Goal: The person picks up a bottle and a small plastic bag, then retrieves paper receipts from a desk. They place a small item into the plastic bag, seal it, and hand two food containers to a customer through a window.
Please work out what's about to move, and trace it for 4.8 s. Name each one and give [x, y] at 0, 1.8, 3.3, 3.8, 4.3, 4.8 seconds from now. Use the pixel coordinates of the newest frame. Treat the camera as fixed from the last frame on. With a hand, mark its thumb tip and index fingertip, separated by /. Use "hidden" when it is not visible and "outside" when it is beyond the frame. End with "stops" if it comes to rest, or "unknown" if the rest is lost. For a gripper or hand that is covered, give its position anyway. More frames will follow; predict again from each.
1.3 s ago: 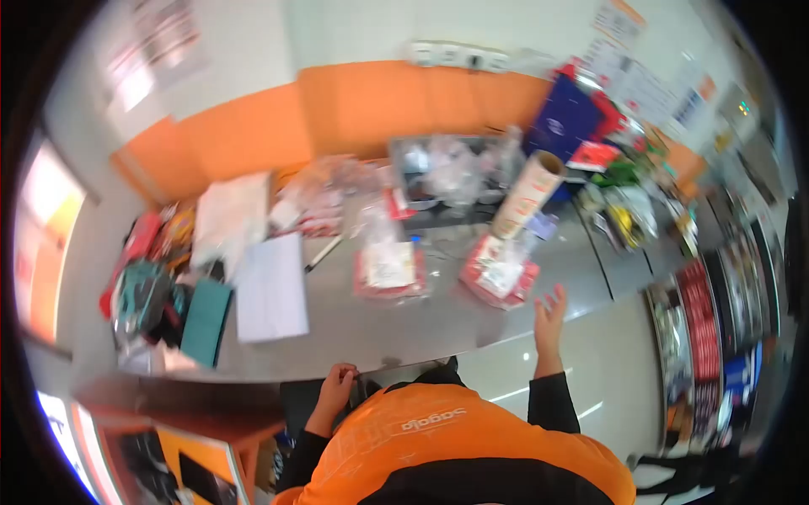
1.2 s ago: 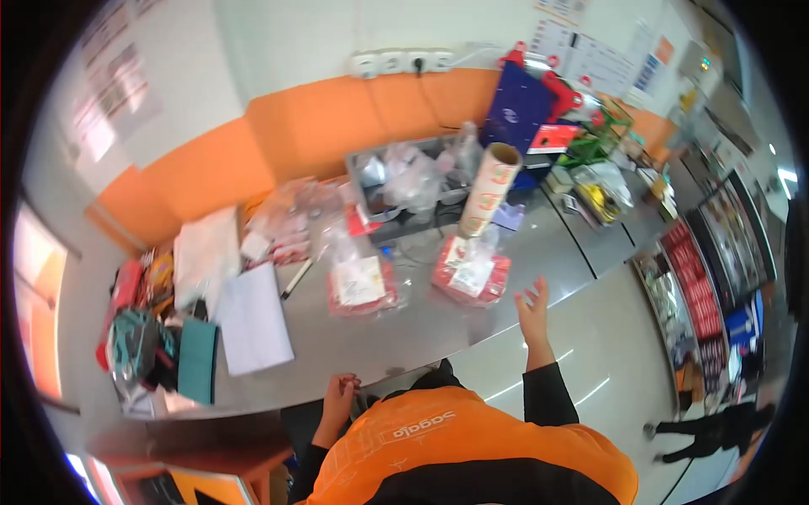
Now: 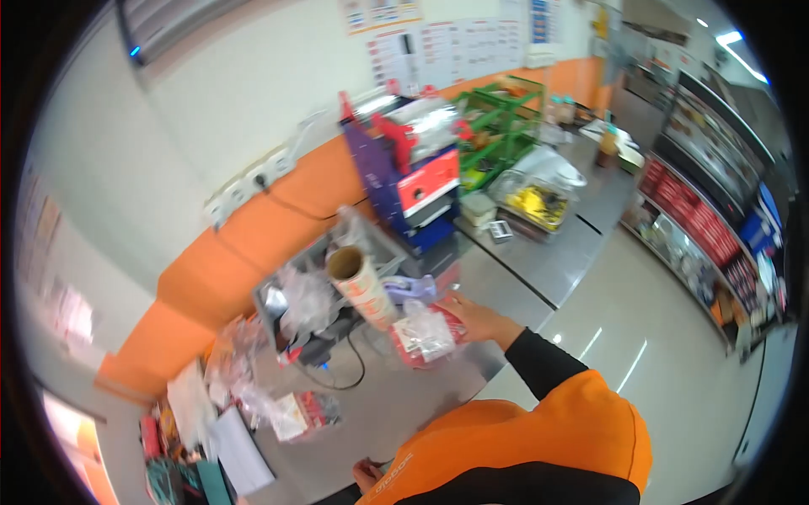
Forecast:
amber drink bottle with turquoise lid: [607, 148] [607, 148] [607, 148] [601, 141] [615, 205] [593, 330]
left hand: [371, 462]/[360, 458] [524, 405]/[520, 401] [613, 177]/[608, 174] [608, 248]/[601, 248] [653, 353]/[650, 363] [610, 437]/[604, 440]
right hand: [460, 342]/[440, 299] [628, 450]/[625, 454] [615, 160]/[615, 147] [600, 149]/[600, 141] [628, 216]/[610, 208] [608, 336]/[583, 332]

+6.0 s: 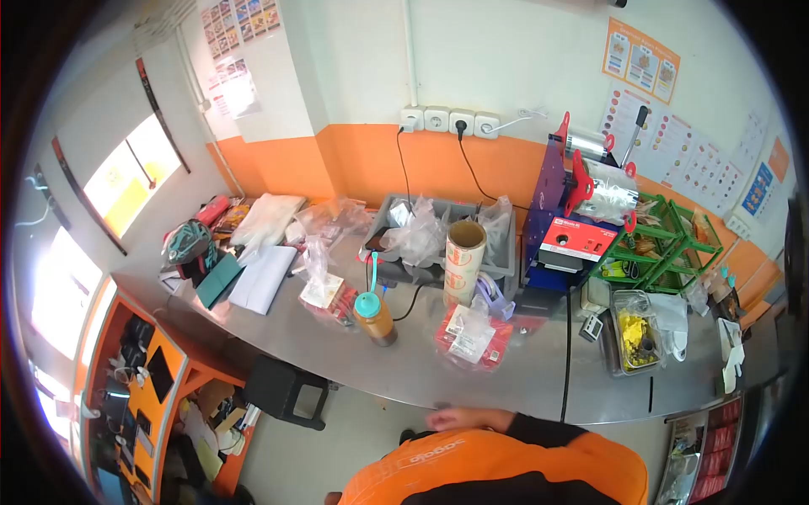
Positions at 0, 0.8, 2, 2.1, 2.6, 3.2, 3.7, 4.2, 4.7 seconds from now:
small pink plastic bag packet: hidden hidden [461, 234] [466, 233] [544, 230] [355, 431] [275, 411] [285, 300] [285, 300]
left hand: [351, 481]/[347, 482] [384, 424]/[382, 425] [368, 449]/[365, 449] [364, 442]/[362, 442] [362, 447]/[358, 446] [372, 458]/[338, 426] [260, 483]/[243, 473] [229, 448]/[220, 445] [187, 427]/[182, 429]
right hand: [436, 428]/[426, 423] [499, 460]/[492, 457] [466, 239]/[463, 228] [462, 235]/[461, 231] [551, 248]/[552, 241] [351, 455]/[350, 449] [257, 404]/[262, 404] [271, 351]/[266, 339] [186, 357]/[183, 352]

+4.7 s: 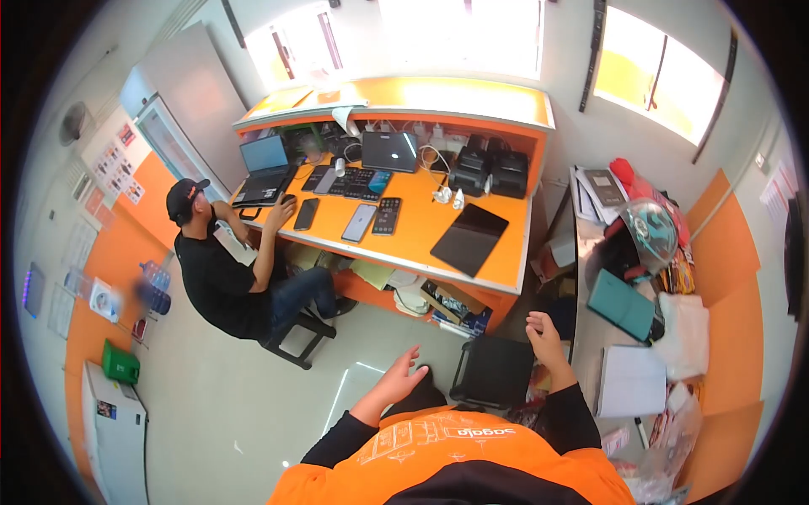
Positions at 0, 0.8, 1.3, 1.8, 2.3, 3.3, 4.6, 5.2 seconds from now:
crumpled white paper scraps: [449, 197] [461, 199] [468, 200] [471, 185] hidden hidden hidden hidden
white paper receipt: [343, 119] [343, 119] [343, 119] [343, 119] [343, 119] [341, 116] [502, 211] [498, 226]
white paper receipt: [340, 165] [340, 165] [340, 165] [340, 165] [340, 165] hidden [337, 165] [388, 155]
left hand: [425, 370]/[416, 346] [463, 197]/[453, 185] [459, 192]/[460, 192] [466, 167]/[475, 172] [474, 153]/[486, 153] [349, 116]/[334, 113] [348, 164]/[342, 164] [382, 149]/[376, 149]
right hand: [527, 329]/[531, 315] [484, 195]/[483, 193] [474, 189]/[479, 200] [471, 176]/[474, 169] [475, 169]/[478, 152] [505, 209]/[504, 229] [508, 204]/[503, 207] [501, 221]/[500, 226]

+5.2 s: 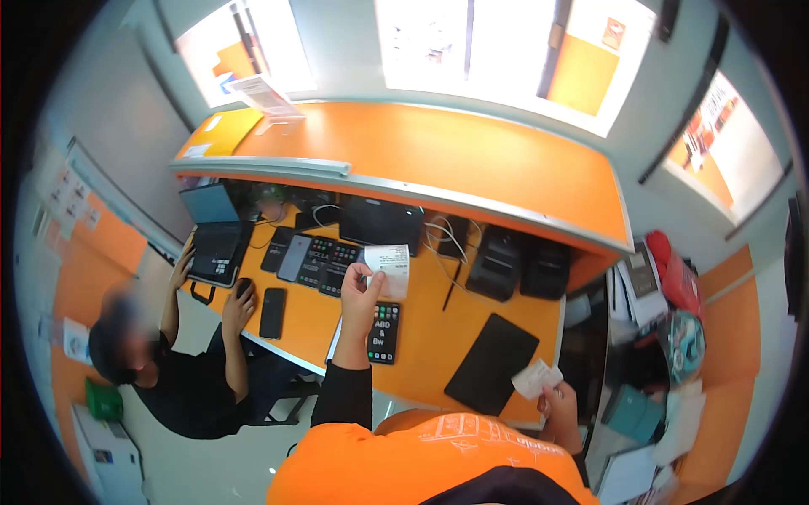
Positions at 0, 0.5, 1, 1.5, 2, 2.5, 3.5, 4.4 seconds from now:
crumpled white paper scraps: hidden [566, 436] outside outside outside outside hidden hidden
white paper receipt: [536, 379] [543, 420] outside outside outside outside hidden outside
white paper receipt: [387, 270] [541, 387] outside outside outside outside hidden hidden
left hand: [379, 273]/[368, 271] [526, 359]/[528, 312] [588, 490]/[625, 467] outside outside outside unknown
right hand: [545, 387]/[541, 387] [552, 430]/[558, 419] outside outside outside outside unknown

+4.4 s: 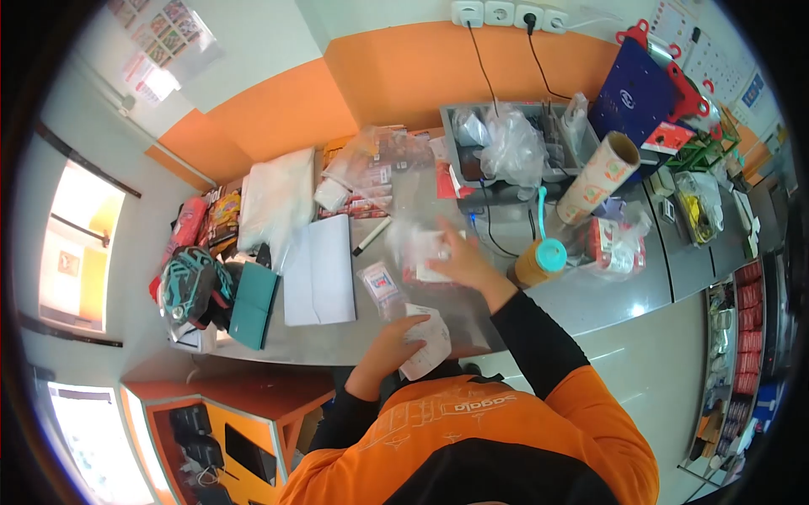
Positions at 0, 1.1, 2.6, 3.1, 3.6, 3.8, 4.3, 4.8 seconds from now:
crumpled white paper scraps: hidden [473, 299] hidden [474, 277] [475, 272] [474, 278] [472, 283] [497, 316]
white paper receipt: [426, 341] [416, 275] [445, 306] [445, 303] [446, 297] [447, 290] [451, 287] [461, 288]
white paper receipt: hidden [403, 249] hidden hidden [410, 344] [406, 331] stops
left hand: [420, 344]/[425, 317] [416, 289]/[399, 246] [433, 285]/[425, 249] [439, 295]/[445, 259] [422, 312]/[426, 287] [422, 310]/[424, 294] [451, 315]/[453, 289] [454, 313]/[455, 283]
right hand: [435, 267]/[436, 239] [456, 276]/[451, 274] [470, 315]/[464, 287] [463, 274]/[459, 276] [463, 276]/[466, 272] [461, 278]/[468, 275] [463, 281]/[471, 282] [548, 320]/[541, 314]

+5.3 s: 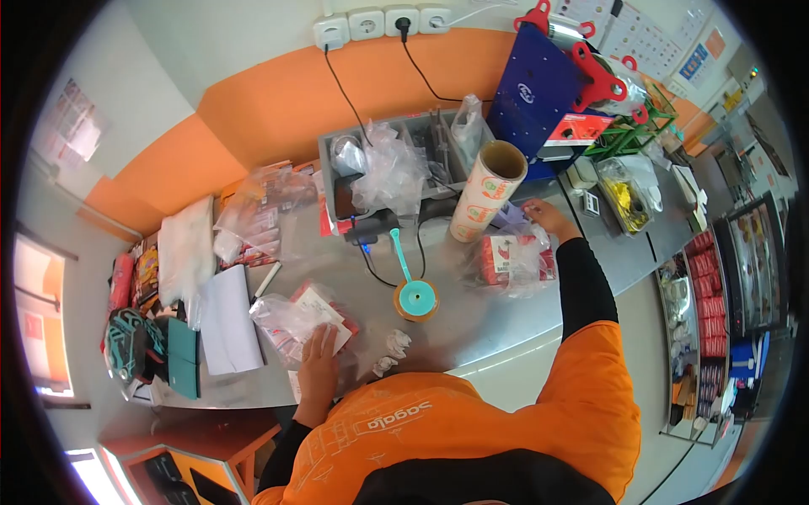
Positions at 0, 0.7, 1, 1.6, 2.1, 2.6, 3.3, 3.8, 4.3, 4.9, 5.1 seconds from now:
red food box in clear bag: [516, 259] [516, 259] [516, 259] [516, 259] [516, 259] [516, 259] [516, 259] [516, 259] [516, 259] [505, 275] [504, 276]
white paper receipt: [295, 384] [295, 384] [295, 384] [295, 384] [295, 384] [295, 384] [267, 385] [499, 342] [551, 271] [538, 299] [542, 293]
left hand: [332, 355]/[334, 329] [331, 355]/[334, 327] [330, 359]/[332, 329] [332, 361]/[331, 330] [331, 361]/[333, 330] [330, 361]/[325, 333] [254, 365]/[253, 353] [502, 357]/[484, 312] [540, 298]/[541, 278] [525, 323]/[530, 307] [534, 320]/[539, 297]
right hand: [524, 210]/[523, 207] [541, 225]/[543, 226] [529, 219]/[529, 189] [332, 320]/[324, 304] [332, 319]/[334, 293] [346, 310]/[346, 296] [339, 374]/[333, 352] [502, 359]/[486, 343] [549, 250]/[548, 240] [536, 285]/[541, 280] [538, 276]/[541, 276]

